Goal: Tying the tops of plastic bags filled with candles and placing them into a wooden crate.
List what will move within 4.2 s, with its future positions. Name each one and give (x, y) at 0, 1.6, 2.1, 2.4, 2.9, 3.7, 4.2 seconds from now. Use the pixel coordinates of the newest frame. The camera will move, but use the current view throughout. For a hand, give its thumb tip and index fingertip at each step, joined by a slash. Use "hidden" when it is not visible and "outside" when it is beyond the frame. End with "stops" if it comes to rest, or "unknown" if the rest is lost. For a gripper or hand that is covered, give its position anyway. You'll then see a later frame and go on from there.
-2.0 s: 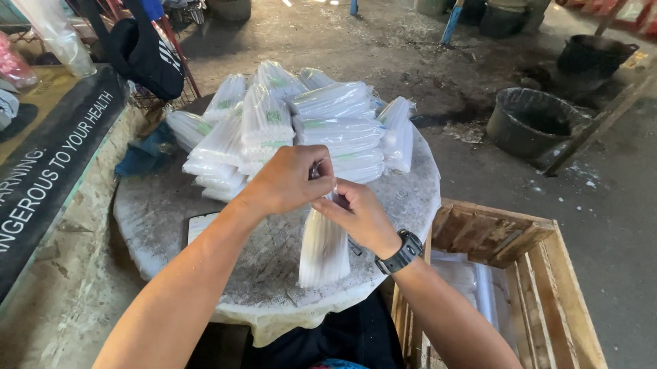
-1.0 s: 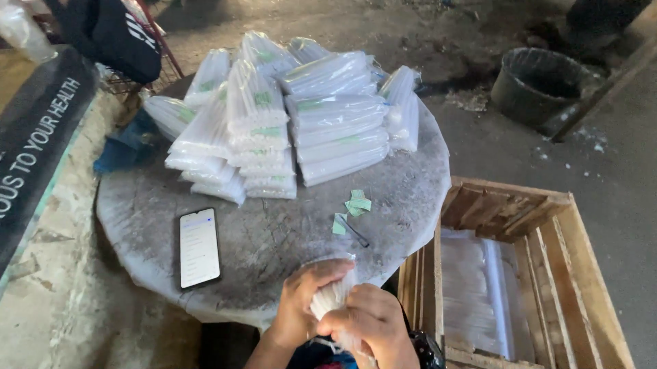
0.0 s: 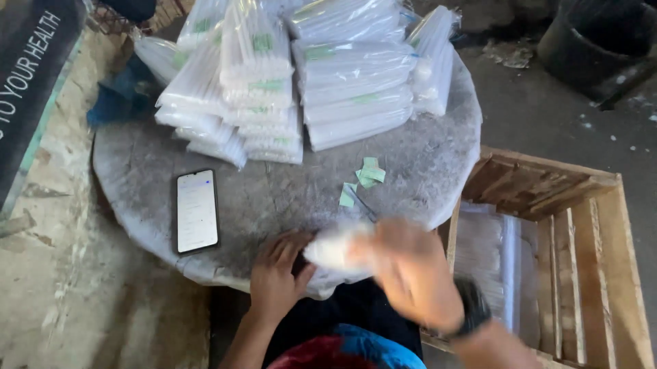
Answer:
clear plastic bag of white candles: (341, 251) hidden (331, 242) (317, 253) (324, 254) (327, 243) (334, 232)
small green paper label: (374, 173) (360, 172) (286, 159) (267, 206) (287, 192) (316, 147) (343, 144)
left hand: (314, 262)/(310, 242) (359, 164)/(358, 159) (276, 161)/(271, 140) (243, 200)/(271, 184) (280, 200)/(284, 170) (310, 145)/(303, 134) (325, 152)/(317, 155)
right hand: (365, 257)/(349, 259) (485, 294)/(492, 295) (338, 196)/(312, 214) (312, 197)/(294, 208) (308, 207)/(333, 223) (316, 230)/(306, 154) (353, 171)/(323, 150)

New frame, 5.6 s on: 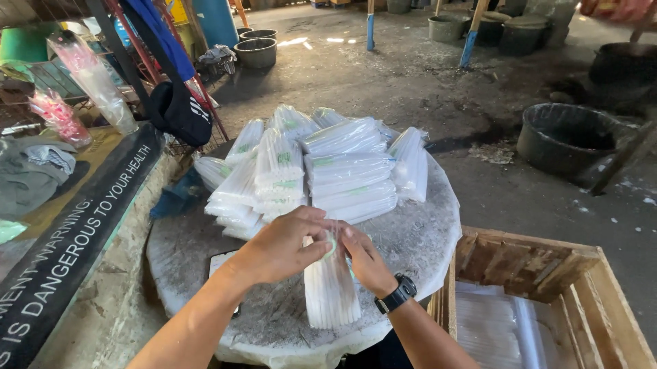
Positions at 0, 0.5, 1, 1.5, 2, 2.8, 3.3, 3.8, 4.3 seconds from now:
small green paper label: (328, 247) (330, 272) (332, 273) (338, 298) (339, 300) stops
left hand: (328, 244)/(319, 252) (319, 231)/(312, 211) (317, 195)/(315, 204) (313, 223)/(317, 229) (321, 254)/(322, 234) (327, 203)/(319, 210) (320, 220)/(319, 223) (314, 242)/(310, 226) (311, 239)/(295, 230)
right hand: (349, 230)/(321, 227) (325, 251)/(318, 232) (326, 245)/(313, 238) (327, 244)/(319, 249) (336, 238)/(327, 263) (324, 238)/(312, 249) (326, 230)/(313, 243) (336, 227)/(322, 239) (334, 227)/(322, 243)

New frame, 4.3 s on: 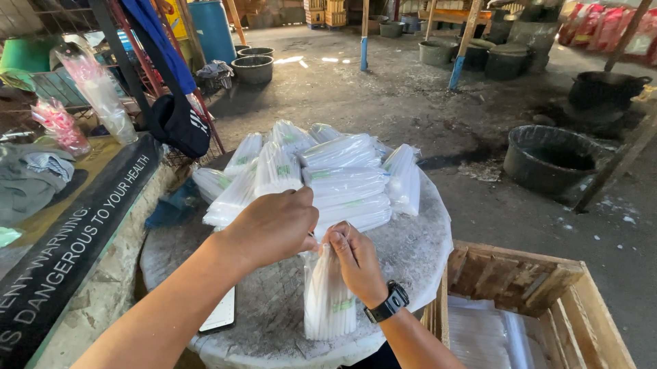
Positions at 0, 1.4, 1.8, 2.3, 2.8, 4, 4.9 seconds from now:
left hand: (312, 245)/(297, 236) (349, 248)/(337, 226) (329, 200)/(328, 203) (280, 214)/(284, 216) (311, 252)/(308, 247) (347, 246)/(337, 248) (341, 258)/(342, 248)
right hand: (336, 232)/(323, 248) (337, 232)/(333, 246) (345, 229)/(325, 243) (333, 223)/(327, 240) (315, 236)/(312, 247) (353, 246)/(340, 233) (308, 288)/(313, 281)

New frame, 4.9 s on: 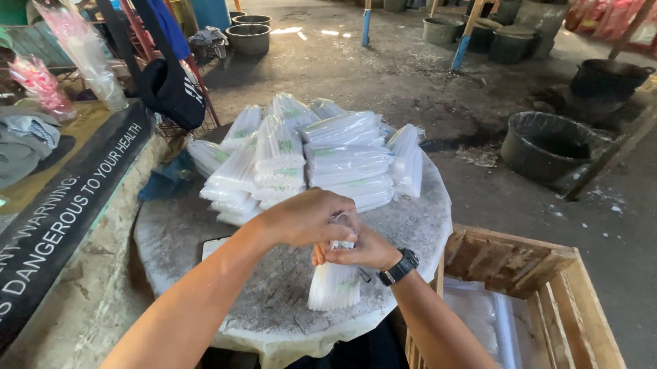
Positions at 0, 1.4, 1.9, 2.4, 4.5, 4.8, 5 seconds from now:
clear plastic bag of white candles: (335, 275) (319, 276) (334, 323) (334, 323) hidden (330, 311) (320, 272)
left hand: (350, 236)/(350, 226) (348, 292)/(331, 264) (328, 312)/(326, 294) (319, 307)/(321, 291) (171, 178)/(176, 182) (201, 160)/(201, 166) (273, 181)/(266, 187)
right hand: (314, 266)/(320, 259) (316, 256)/(313, 266) (364, 337)/(375, 349) (346, 347)/outside unknown

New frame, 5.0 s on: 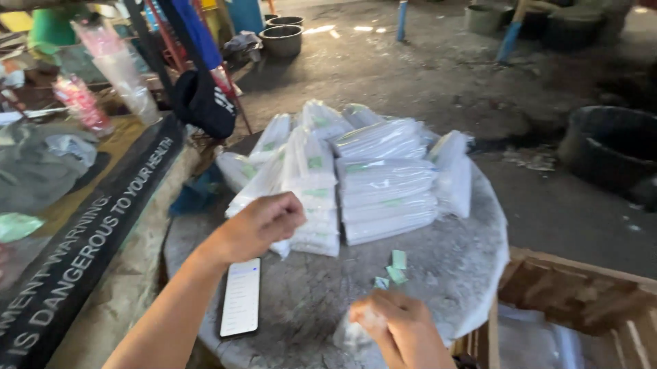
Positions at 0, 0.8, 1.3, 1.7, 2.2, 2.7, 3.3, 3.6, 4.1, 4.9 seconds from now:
clear plastic bag of white candles: (355, 330) (353, 331) (364, 311) (329, 300) (350, 315) (373, 332) (347, 346) (350, 342) (342, 349) (347, 344)
thin string tie: hidden hidden hidden hidden hidden (356, 311) (335, 293) (342, 303) (334, 299) (353, 296)
left hand: (300, 220)/(292, 226) (377, 276)/(373, 278) (335, 287)/(340, 300) (344, 321)/(359, 334) outside/(356, 351) (348, 334)/(360, 349) (317, 290)/(334, 308) (326, 309)/(342, 319) (316, 302)/(323, 316) (346, 290)/(343, 307)
right hand: (367, 304)/(360, 320) (363, 306)/(357, 301) (387, 259)/(369, 271) (317, 254)/(323, 273) unknown

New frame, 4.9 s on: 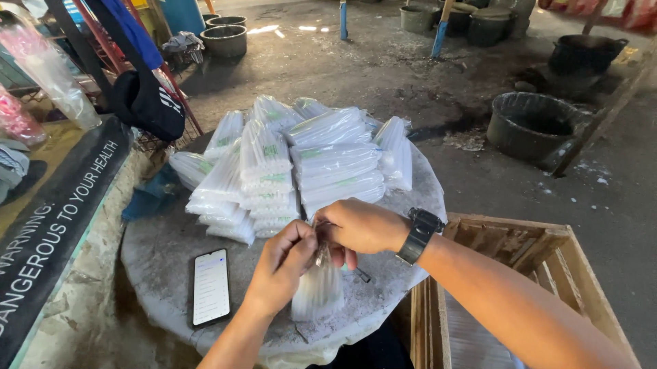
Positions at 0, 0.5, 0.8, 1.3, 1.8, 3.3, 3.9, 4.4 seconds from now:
clear plastic bag of white candles: (318, 285) (338, 277) (340, 274) (345, 281) (332, 280) (325, 279) stops
thin string tie: (319, 246) (318, 228) (335, 227) (324, 245) hidden (329, 223) (331, 225) hidden
left hand: (313, 240)/(312, 255) (334, 284)/(335, 283) (340, 278)/(340, 270) (333, 272)/(331, 279) (296, 240)/(299, 256) (324, 224)/(322, 218) (324, 223)/(326, 234) (327, 218)/(326, 233)
right hand: (323, 232)/(321, 249) (319, 228)/(332, 241) (326, 227)/(327, 235) (341, 247)/(326, 240) (329, 233)/(327, 233) (338, 228)/(329, 228) (342, 229)/(334, 224) (339, 231)/(340, 231)

